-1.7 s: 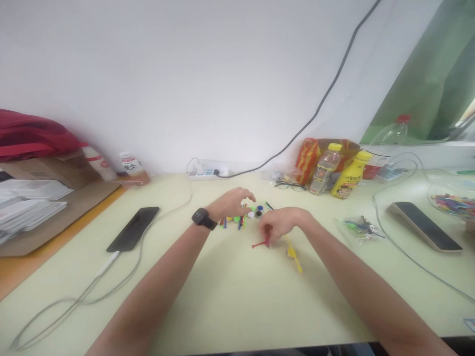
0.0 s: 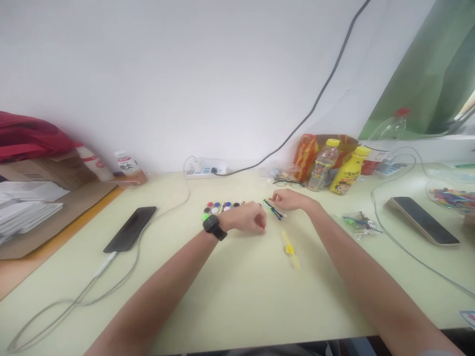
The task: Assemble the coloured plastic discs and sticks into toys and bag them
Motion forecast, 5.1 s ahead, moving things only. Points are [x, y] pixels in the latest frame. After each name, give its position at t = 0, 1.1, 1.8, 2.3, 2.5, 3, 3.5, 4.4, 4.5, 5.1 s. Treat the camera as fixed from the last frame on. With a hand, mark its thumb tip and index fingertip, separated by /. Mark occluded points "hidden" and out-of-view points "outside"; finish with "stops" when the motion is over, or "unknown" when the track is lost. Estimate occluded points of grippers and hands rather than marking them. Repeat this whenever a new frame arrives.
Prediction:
red plastic disc: [259, 220] [248, 217] stops
red plastic stick: [273, 201] hidden [280, 208] [280, 208] hidden hidden hidden hidden hidden hidden
yellow plastic disc: [289, 249] [271, 212] [263, 185] [261, 219] [259, 217] [257, 217] [255, 216] [255, 216] [255, 216] hidden
yellow plastic stick: [293, 256] [265, 214] [264, 186] [275, 199] [267, 200] [267, 219] hidden hidden hidden hidden
bunch of coloured sticks: [275, 210] [275, 210] [275, 210] [275, 210] [277, 211] [266, 216] [263, 214] stops
left hand: [263, 231]/[262, 230] [254, 198]/[256, 197] [264, 198]/[263, 197] [264, 225]/[269, 221] [268, 221]/[269, 208] [260, 218]/[263, 213] [263, 226]/[264, 212] [269, 224]/[264, 204] [269, 225]/[265, 204] [271, 222]/[265, 208]
right hand: [274, 205]/[274, 202] [274, 221]/[273, 217] [264, 190]/[264, 191] [272, 203]/[277, 200] [270, 208]/[270, 201] [265, 212]/[262, 207] [266, 210]/[263, 205] [266, 206]/[263, 199] [265, 208]/[262, 200] [271, 214]/[264, 205]

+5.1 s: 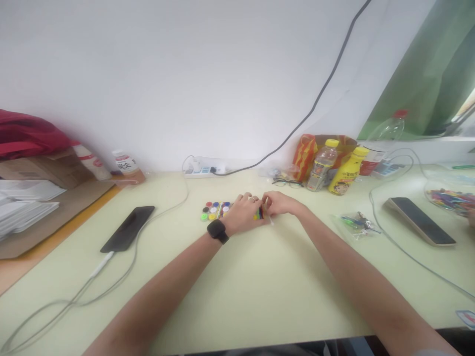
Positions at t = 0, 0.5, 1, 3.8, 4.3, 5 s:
clear plastic bag of toys: [355, 225] [355, 225] [355, 225] [347, 223] [317, 212] [309, 201]
left hand: [270, 222]/[264, 208] [268, 221]/[267, 216] [270, 224]/[267, 220] unknown
right hand: [270, 214]/[263, 205] [275, 214]/[267, 206] [276, 212]/[274, 211] [357, 215]/[365, 224] [332, 203]/[332, 208] [308, 188]/[312, 192]

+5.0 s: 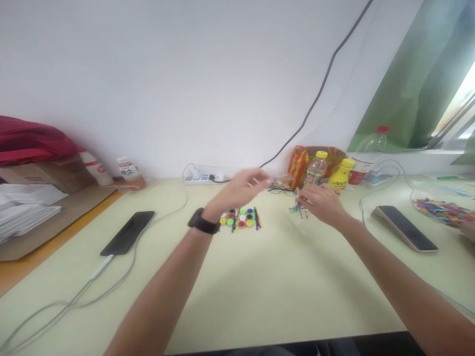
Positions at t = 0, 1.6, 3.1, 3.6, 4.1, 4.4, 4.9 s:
clear plastic bag of toys: [300, 208] [283, 174] hidden hidden hidden hidden hidden
white plastic stick: hidden hidden [267, 207] [278, 212] [277, 219] stops
left hand: [273, 181]/[273, 183] [283, 228]/[285, 232] [278, 211]/[278, 207] [276, 220]/[278, 218] [267, 216]/[268, 214] [268, 217]/[269, 213] [265, 222]/[272, 217]
right hand: [301, 196]/[305, 200] [286, 166]/[288, 162] [275, 212]/[275, 211] [279, 214]/[275, 205] [290, 221]/[299, 222] [296, 223]/[296, 225] [300, 228]/[297, 228]

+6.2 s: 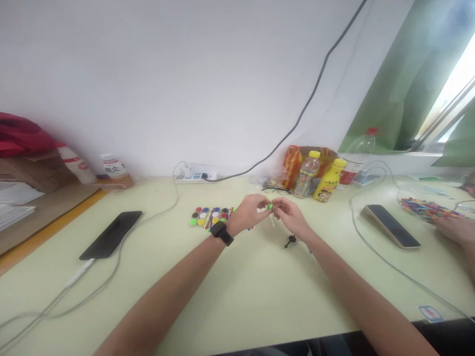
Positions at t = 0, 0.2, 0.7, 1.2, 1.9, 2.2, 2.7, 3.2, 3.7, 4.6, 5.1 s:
green plastic stick: [273, 206] [274, 206] [275, 207] [280, 210] [277, 214] stops
yellow plastic disc: hidden hidden hidden hidden [288, 205] [287, 196] [272, 202] [271, 207] [270, 211] [261, 219] [261, 217]
yellow plastic stick: hidden hidden hidden hidden [287, 204] [286, 192] [268, 198] [272, 212] [274, 212] stops
red plastic disc: hidden hidden hidden hidden hidden hidden hidden hidden hidden [297, 215] [291, 206]
red plastic stick: hidden hidden hidden hidden hidden hidden hidden hidden hidden [300, 221] [293, 209]
left hand: [272, 211]/[272, 209] [273, 213]/[275, 211] [273, 220]/[272, 219] [269, 222]/[266, 225] [261, 225]/[266, 216] [259, 219]/[261, 213] [269, 210]/[271, 203] [272, 213]/[274, 208] [273, 218]/[273, 217] [261, 222]/[264, 219] [265, 215]/[267, 208]
right hand: [272, 208]/[272, 206] [275, 212]/[274, 209] [278, 214]/[274, 213] [286, 207]/[282, 204] [287, 207]/[287, 205] [286, 199]/[288, 198] [272, 202]/[274, 203] [271, 206]/[269, 206] [273, 215]/[270, 213] [293, 208]/[294, 211] [289, 204]/[291, 206]

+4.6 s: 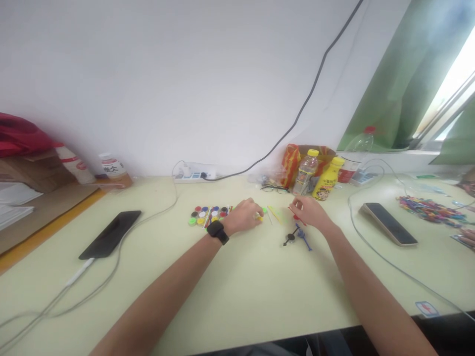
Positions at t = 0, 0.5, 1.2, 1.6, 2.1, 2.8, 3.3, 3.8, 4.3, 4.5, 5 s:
red plastic disc: [295, 214] [290, 205] [273, 205] [268, 222] [265, 215] hidden hidden hidden hidden hidden hidden
red plastic stick: [298, 220] [291, 207] [276, 203] [281, 208] [283, 212] [283, 212] [283, 212] [283, 212] hidden hidden hidden
black plastic disc: [290, 236] [290, 236] [290, 236] [290, 236] [290, 233] [272, 208] [265, 228] hidden hidden hidden [258, 221]
black plastic stick: [286, 241] [286, 241] [286, 241] [286, 241] [284, 238] [271, 216] [279, 211] [274, 223] stops
blue plastic disc: [301, 233] [301, 233] [301, 233] [301, 233] [301, 233] [301, 233] [301, 233] [302, 229] [278, 206] [274, 206] [272, 205]
blue plastic stick: [307, 243] [307, 243] [307, 243] [307, 243] [307, 243] [307, 243] [307, 243] [310, 235] [282, 200] [275, 200] [272, 200]
left hand: [260, 221]/[263, 218] [264, 214]/[266, 207] [274, 214]/[275, 212] [269, 225]/[269, 226] [265, 214]/[268, 209] [274, 214]/[276, 212] [266, 233]/[268, 234] [267, 216]/[268, 209] [279, 219]/[280, 207] [280, 218]/[277, 206] [278, 212]/[274, 206]
right hand: [292, 207]/[293, 210] [288, 203]/[290, 205] [276, 211]/[273, 209] [286, 211]/[281, 205] [291, 242]/[288, 239] [273, 212]/[274, 211] [277, 211]/[275, 201] [299, 236]/[306, 233] [277, 209]/[273, 207] [277, 208]/[272, 204] [273, 207]/[270, 204]

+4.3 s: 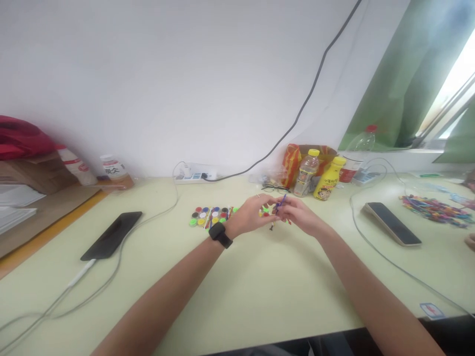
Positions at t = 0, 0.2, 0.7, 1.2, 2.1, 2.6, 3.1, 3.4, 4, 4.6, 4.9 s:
black plastic stick: [272, 225] [272, 225] [272, 225] [272, 225] [272, 225] [271, 224] [275, 213] [275, 219] stops
blue plastic disc: [279, 206] [275, 206] [272, 205] [272, 206] [266, 219] stops
blue plastic stick: [283, 200] [276, 200] [272, 200] [273, 203] [284, 206] [277, 207] [277, 208] [277, 209] [284, 219] [280, 215] [281, 216]
left hand: [280, 219]/[281, 207] [281, 218]/[278, 206] [279, 212]/[275, 206] [276, 213]/[275, 211] [266, 225]/[269, 224] unknown
right hand: [277, 209]/[274, 207] [278, 209]/[273, 204] [274, 207]/[270, 204] [274, 213]/[272, 207] [279, 211]/[282, 209] [272, 217]/[275, 209] [278, 218]/[274, 213] [280, 213]/[276, 210] [283, 216]/[282, 218] [281, 215]/[279, 217] [280, 216]/[277, 216]

